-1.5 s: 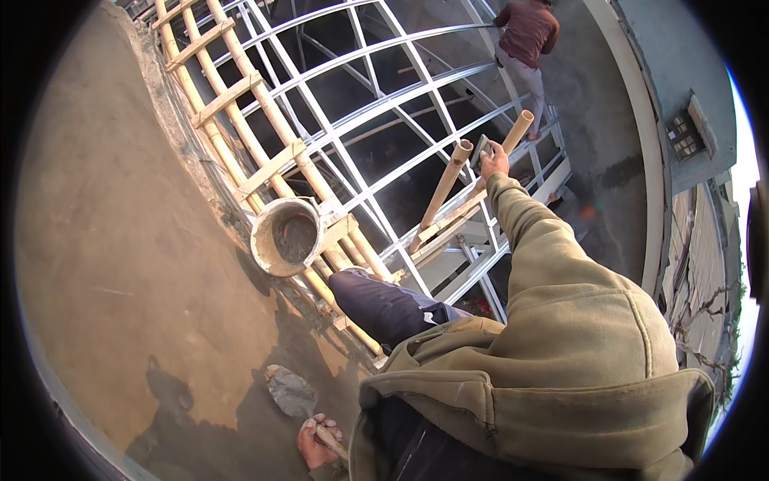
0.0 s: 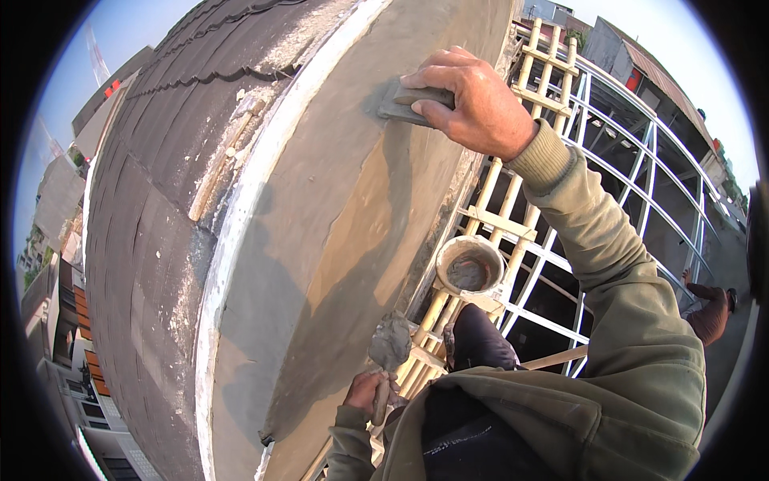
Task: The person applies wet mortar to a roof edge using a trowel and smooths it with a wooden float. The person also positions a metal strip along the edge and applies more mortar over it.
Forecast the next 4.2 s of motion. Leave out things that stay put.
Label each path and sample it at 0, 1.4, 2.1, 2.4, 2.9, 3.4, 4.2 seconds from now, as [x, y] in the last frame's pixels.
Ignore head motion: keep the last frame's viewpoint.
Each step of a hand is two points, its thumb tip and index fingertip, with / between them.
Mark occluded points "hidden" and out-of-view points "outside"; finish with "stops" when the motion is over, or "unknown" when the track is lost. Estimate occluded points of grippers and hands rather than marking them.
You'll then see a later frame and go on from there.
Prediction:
mortar trowel with wooden handle: [389, 352] [386, 366] [384, 372] [386, 371] [382, 372] [372, 374] [380, 360]
small wooden float: [411, 103] [357, 199] [324, 260] [311, 263] [407, 92] [350, 273] [405, 159]
left hand: [381, 375]/[394, 378] [381, 390]/[393, 394] [380, 395]/[392, 398] [381, 394]/[393, 399] [375, 398]/[387, 400] [367, 398]/[379, 402] [372, 382]/[385, 386]
right hand: [425, 95]/[413, 75] [368, 195]/[353, 170] [340, 262]/[319, 242] [329, 268]/[304, 244] [416, 91]/[417, 58] [359, 259]/[371, 242] [410, 154]/[417, 140]

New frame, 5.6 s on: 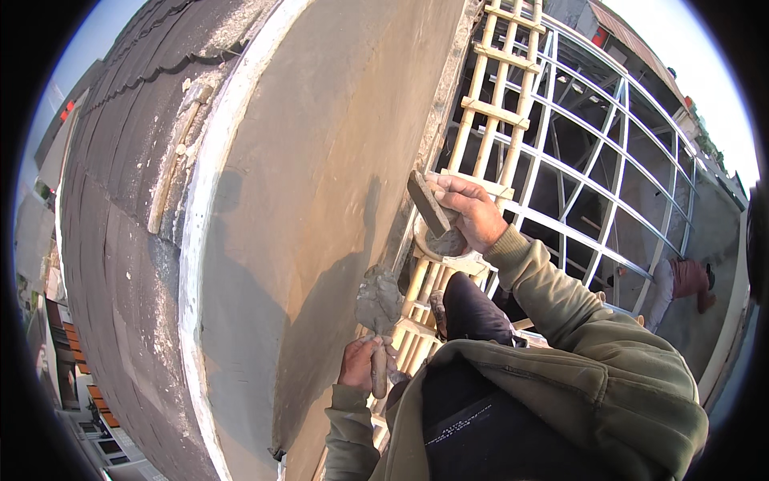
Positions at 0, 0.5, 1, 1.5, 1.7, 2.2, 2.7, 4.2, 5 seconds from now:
mortar trowel with wooden handle: [379, 313] [359, 315] [359, 318] [362, 318] [360, 319] [362, 313] [360, 319] [367, 312] [365, 314]
small wooden float: [429, 204] [393, 84] [393, 86] [378, 130] [428, 100] outside [385, 37] outside [406, 39]
left hand: [375, 339]/[387, 343] [351, 340]/[364, 345] [353, 344]/[366, 348] [356, 345]/[367, 348] [353, 345]/[364, 348] [354, 342]/[368, 347] [353, 345]/[364, 349] [358, 339]/[371, 345] [357, 344]/[371, 347]
right hand: [439, 194]/[425, 180] [402, 82]/[393, 56] [402, 86]/[395, 59] [386, 132]/[384, 100] [440, 99]/[430, 70] outside [389, 24]/[380, 7] outside [414, 35]/[416, 14]

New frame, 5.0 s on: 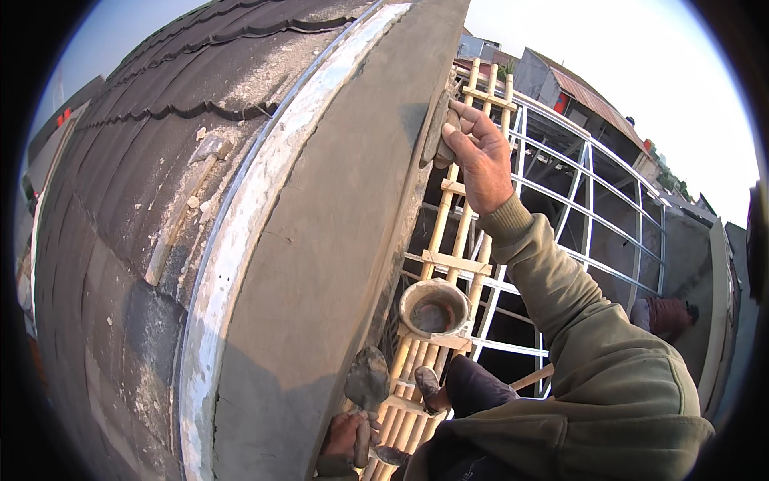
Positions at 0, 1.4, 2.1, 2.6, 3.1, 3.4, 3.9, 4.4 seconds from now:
small wooden float: [436, 130] [403, 351] [419, 253] [397, 248] [386, 307] [389, 267] [395, 226] [381, 277]
right hand: [447, 128]/[444, 107] [413, 361]/[408, 339] [429, 253]/[418, 220] [407, 259]/[403, 220] [393, 314]/[387, 278] [397, 272]/[393, 239] [404, 237]/[405, 197] [386, 290]/[384, 255]

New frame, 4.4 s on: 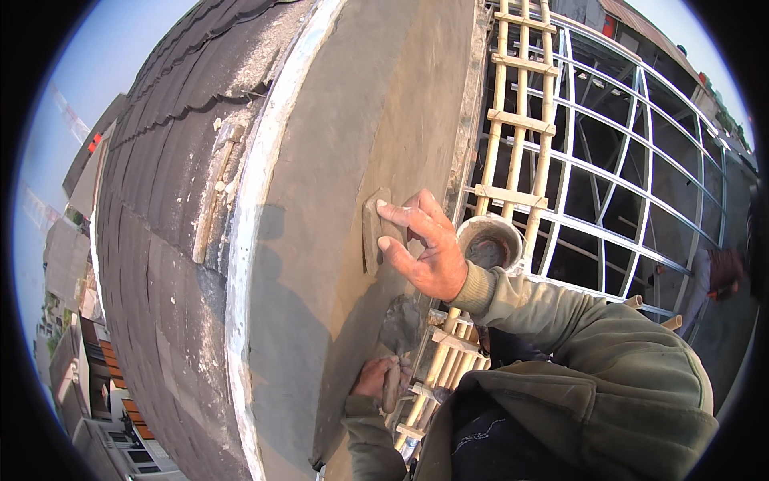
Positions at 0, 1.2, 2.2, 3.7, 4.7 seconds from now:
mortar trowel with wooden handle: [399, 335] [400, 340] [416, 333] [403, 329] [324, 409]
small wooden float: [380, 230] [375, 122] [383, 43] [343, 114] [482, 79]
left hand: [392, 358]/[405, 364] [394, 362]/[407, 367] [406, 357]/[419, 361] [398, 351]/[409, 357] [334, 467]/[363, 455]
right hand: [388, 242]/[379, 208] [380, 123]/[368, 98] [382, 37]/[383, 22] [352, 103]/[342, 82] [516, 77]/[487, 67]

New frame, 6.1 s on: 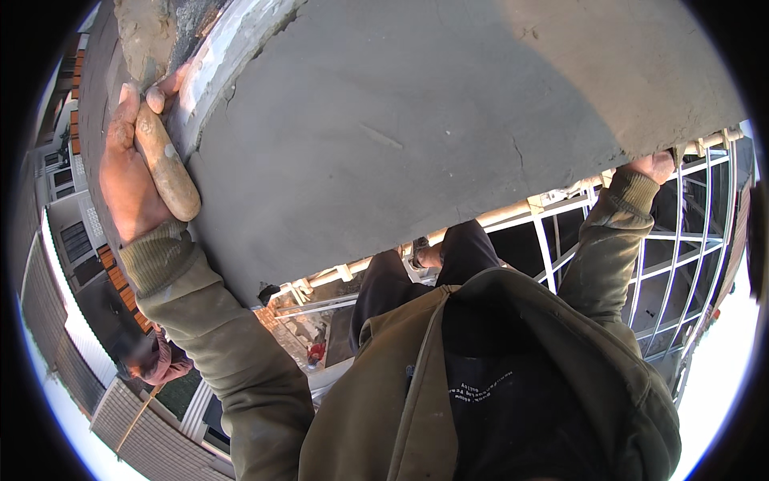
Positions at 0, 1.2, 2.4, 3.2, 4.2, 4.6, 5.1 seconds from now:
mortar trowel with wooden handle: [147, 60] [153, 54] [147, 57] [288, 331] [373, 231] [311, 239] [302, 249]
small wooden float: [673, 154] hidden [674, 114] [501, 237] [428, 232] [459, 221] [503, 194]
left hand: [123, 95]/[156, 96] [127, 93]/[162, 86] [120, 78]/[149, 84] [248, 406]/[261, 386] [354, 268]/[353, 268] [299, 275]/[301, 276] [293, 280]/[294, 283]
right hand: [680, 126]/[680, 106] [684, 127]/[679, 99] [688, 131]/[689, 108] [512, 263]/[534, 216] [419, 248]/[435, 237] [474, 245]/[494, 194] [491, 223]/[528, 163]

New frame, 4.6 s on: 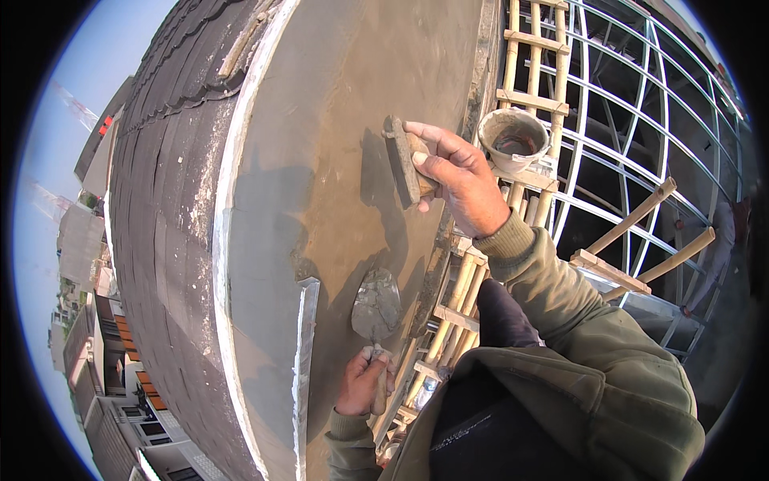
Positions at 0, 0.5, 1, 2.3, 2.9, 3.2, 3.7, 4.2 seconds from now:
mortar trowel with wooden handle: [376, 317] [376, 335] [382, 325] [377, 342] [380, 340] [387, 325] [392, 318] [384, 336]
small wooden float: [406, 161] [378, 109] [356, 219] [347, 249] [325, 240] [408, 279] [420, 263] [336, 250]
left hand: [384, 356]/[389, 358] [385, 369]/[389, 373] [389, 359]/[395, 360] [389, 377]/[392, 380] [391, 373]/[395, 379] [398, 358]/[402, 365] [407, 357]/[407, 363] [396, 371]/[398, 376]
right hand: [423, 158]/[408, 133] [383, 119]/[375, 92] [372, 226]/[357, 191] [366, 263]/[339, 234] [363, 259]/[321, 244] [421, 287]/[403, 260] [434, 282]/[419, 259] [370, 264]/[330, 236]

